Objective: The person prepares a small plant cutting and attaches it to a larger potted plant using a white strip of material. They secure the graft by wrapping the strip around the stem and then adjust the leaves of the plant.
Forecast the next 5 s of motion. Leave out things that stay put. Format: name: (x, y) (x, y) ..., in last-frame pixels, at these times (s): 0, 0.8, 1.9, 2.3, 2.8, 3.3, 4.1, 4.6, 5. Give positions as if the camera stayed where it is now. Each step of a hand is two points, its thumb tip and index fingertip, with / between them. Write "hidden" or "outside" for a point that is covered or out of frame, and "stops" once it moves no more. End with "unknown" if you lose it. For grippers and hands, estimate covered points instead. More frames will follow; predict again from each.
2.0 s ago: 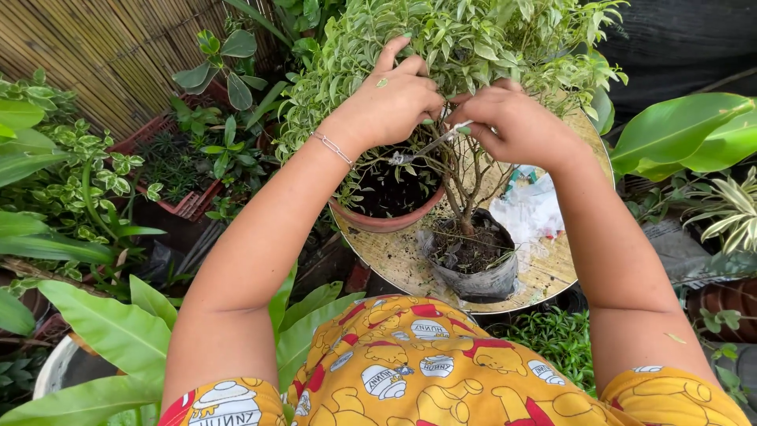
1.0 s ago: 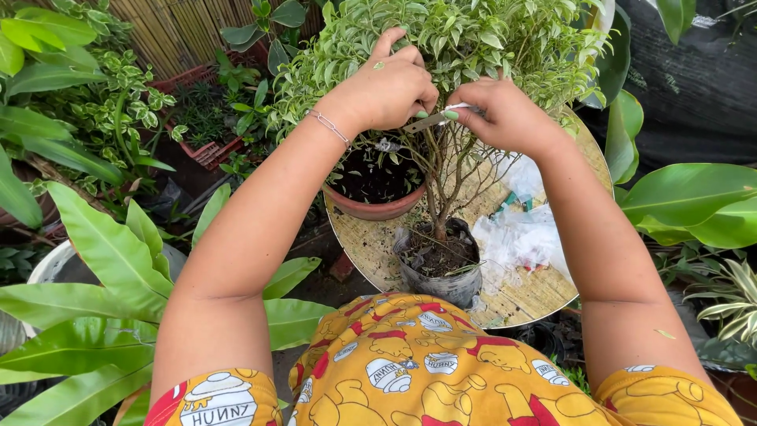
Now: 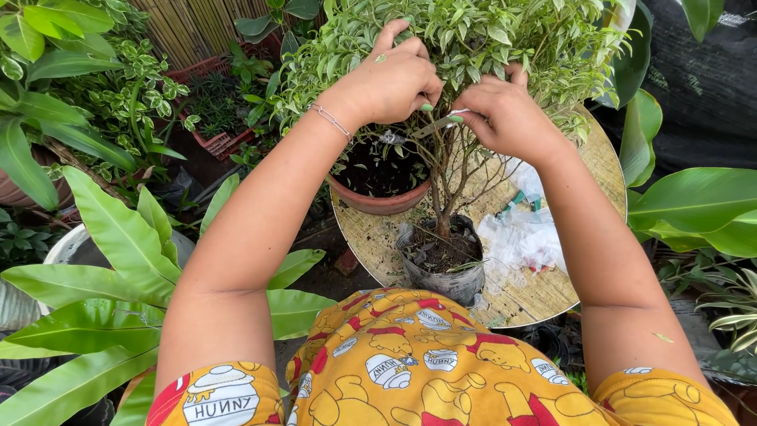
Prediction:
small metal blade with white-wrapped handle: (442, 123) (447, 116) (448, 120) (449, 123) (447, 126) (443, 110) (448, 123) (445, 138) (454, 175)
left hand: (421, 108)/(425, 108) (423, 104)/(426, 105) (411, 100)/(420, 102) (411, 98)/(419, 100) (414, 95)/(431, 101) (418, 95)/(433, 100) (415, 99)/(424, 106) (417, 104)/(418, 109) (403, 124)/(409, 118)
right hand: (458, 117)/(461, 116) (465, 120)/(464, 118) (461, 128)/(461, 121) (461, 132)/(461, 124) (470, 131)/(454, 123) (460, 114)/(456, 109) (466, 122)/(460, 114) (471, 144)/(459, 137) (449, 177)/(455, 177)

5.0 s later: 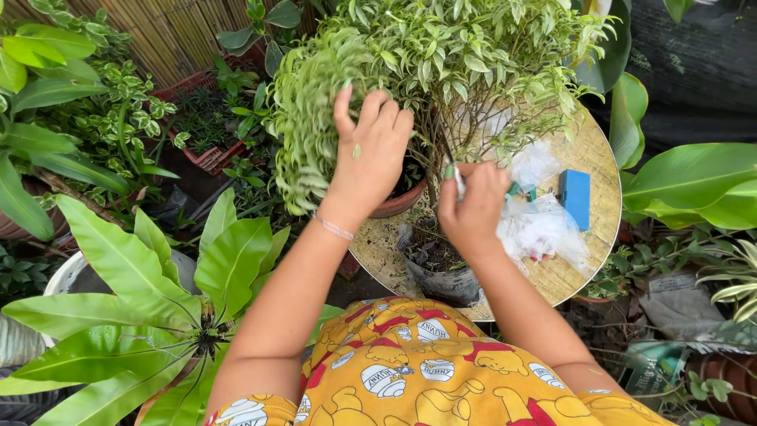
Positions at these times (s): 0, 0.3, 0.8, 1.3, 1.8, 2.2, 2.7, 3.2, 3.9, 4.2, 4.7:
small metal blade with white-wrapped handle: (457, 175) (435, 186) (422, 193) (414, 187) (422, 186) (414, 191) (415, 192) (422, 180) (419, 189) (423, 196) (424, 188)
left hand: (400, 131)/(406, 125) (403, 158)/(401, 153) (396, 172)/(393, 167) (390, 172)/(390, 168) (391, 174)/(392, 167) (394, 173)/(393, 171) (394, 175)/(393, 171) (394, 175)/(394, 170) (392, 176)/(392, 168) stops
right hand: (451, 178)/(458, 178) (432, 190)/(441, 180) (420, 206)/(431, 187) (412, 198)/(420, 193) (419, 196)/(428, 194) (415, 201)/(424, 198) (415, 201)/(423, 199) (422, 193)/(431, 190) (419, 201)/(428, 198) (425, 206)/(433, 205) (426, 194)/(435, 194)

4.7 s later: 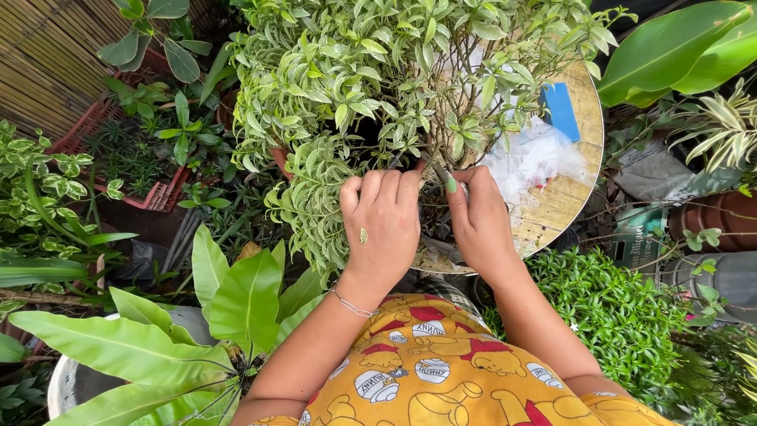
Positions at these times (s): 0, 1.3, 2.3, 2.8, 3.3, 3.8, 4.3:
small metal blade with white-wrapped handle: (445, 178) (448, 180) (444, 183) (438, 187) (440, 186) (447, 180) (430, 172)
right hand: (451, 184)/(458, 179) (460, 194)/(477, 194) (451, 196)/(456, 188) (444, 198)/(450, 189) (447, 197)/(453, 189) (453, 192)/(452, 188) (433, 185)/(435, 179)

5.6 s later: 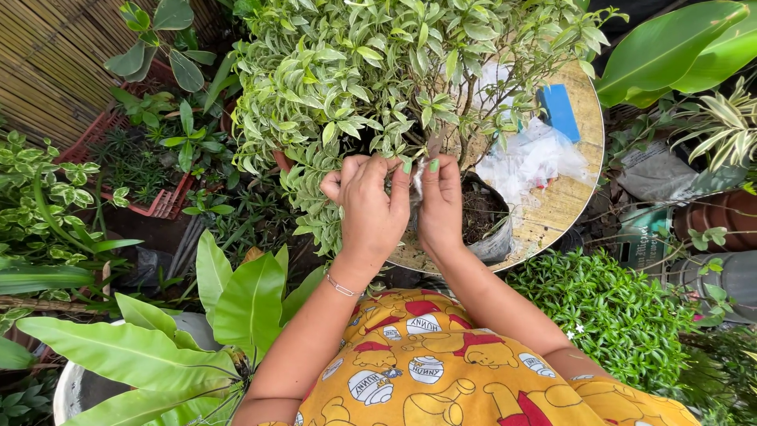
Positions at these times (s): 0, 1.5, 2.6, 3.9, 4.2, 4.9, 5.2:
small metal blade with white-wrapped handle: (426, 161) (438, 153) (440, 158) (427, 173) (428, 173) (445, 170) (468, 150)
left hand: (406, 171)/(400, 167) (400, 178)/(400, 170) (404, 184)/(406, 175) (404, 179)/(399, 175) (403, 179)/(398, 174) (393, 184)/(395, 165) (416, 201)/(425, 177)
right hand: (432, 164)/(423, 168) (447, 164)/(450, 165) (449, 167)/(441, 165) (429, 177)/(422, 183) (434, 177)/(427, 181) (454, 171)/(453, 171) (478, 145)/(473, 139)

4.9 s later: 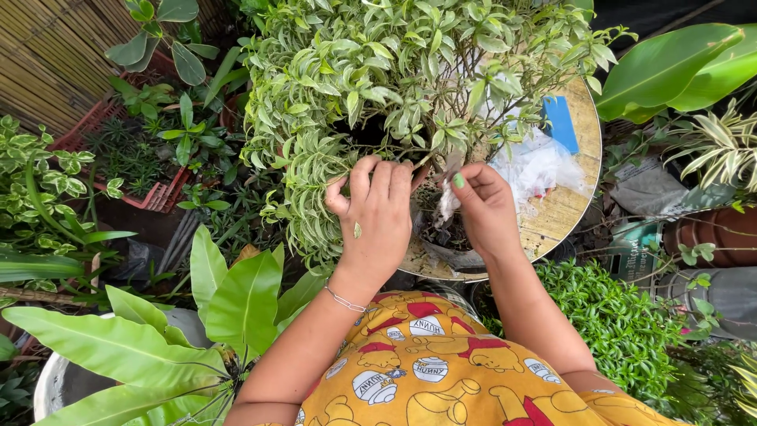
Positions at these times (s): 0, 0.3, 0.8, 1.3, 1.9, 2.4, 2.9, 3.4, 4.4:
small metal blade with white-wrapped handle: (452, 178) (479, 158) (475, 126) (481, 154) (486, 183) (432, 186) (508, 88) (496, 202) (455, 198)
left hand: (403, 188)/(406, 169) (428, 205)/(438, 182) (407, 191)/(414, 166) (405, 202)/(415, 181) (450, 232)/(456, 219) (460, 240)/(457, 206) (439, 214)/(441, 220) (445, 224)/(439, 214) (454, 227)/(447, 218)
right hand: (461, 179)/(460, 179) (490, 154)/(485, 148) (484, 120)/(477, 111) (498, 165)/(499, 160) (498, 178)/(500, 173) (439, 179)/(439, 163) (515, 79)/(497, 60) (502, 197)/(504, 194) (469, 199)/(473, 199)

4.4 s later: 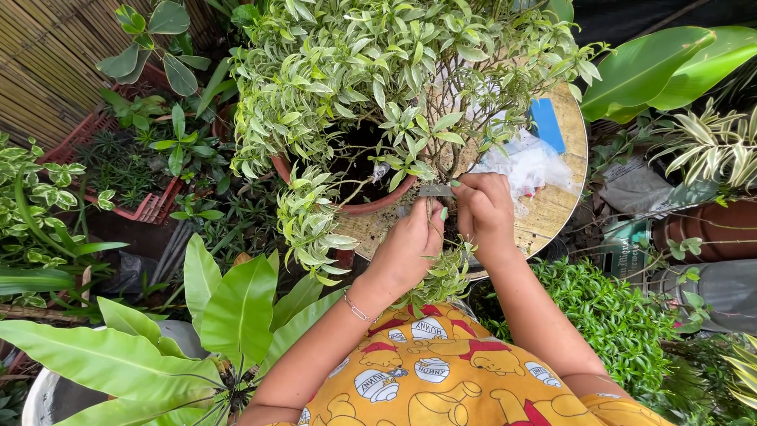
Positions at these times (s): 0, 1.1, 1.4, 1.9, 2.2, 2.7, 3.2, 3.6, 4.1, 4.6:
small metal blade with white-wrapped handle: (442, 191) (450, 171) (448, 170) (446, 171) (445, 173) (468, 165) (450, 186) (449, 174) (469, 155) (447, 149)
left hand: (441, 217)/(435, 209) (444, 217)/(437, 210) (444, 216)/(437, 208) (445, 218)/(439, 211) (448, 218)/(441, 213) (445, 217)/(435, 206) (449, 210)/(434, 208) (457, 208)/(435, 208) (455, 230)/(443, 167) (458, 214)/(443, 177)
right hand: (456, 191)/(459, 190) (464, 174)/(464, 176) (461, 172)/(461, 175) (457, 173)/(456, 182) (459, 175)/(455, 181) (477, 171)/(483, 173) (469, 192)/(470, 187) (466, 174)/(468, 175) (479, 162)/(476, 165) (462, 148)/(460, 156)

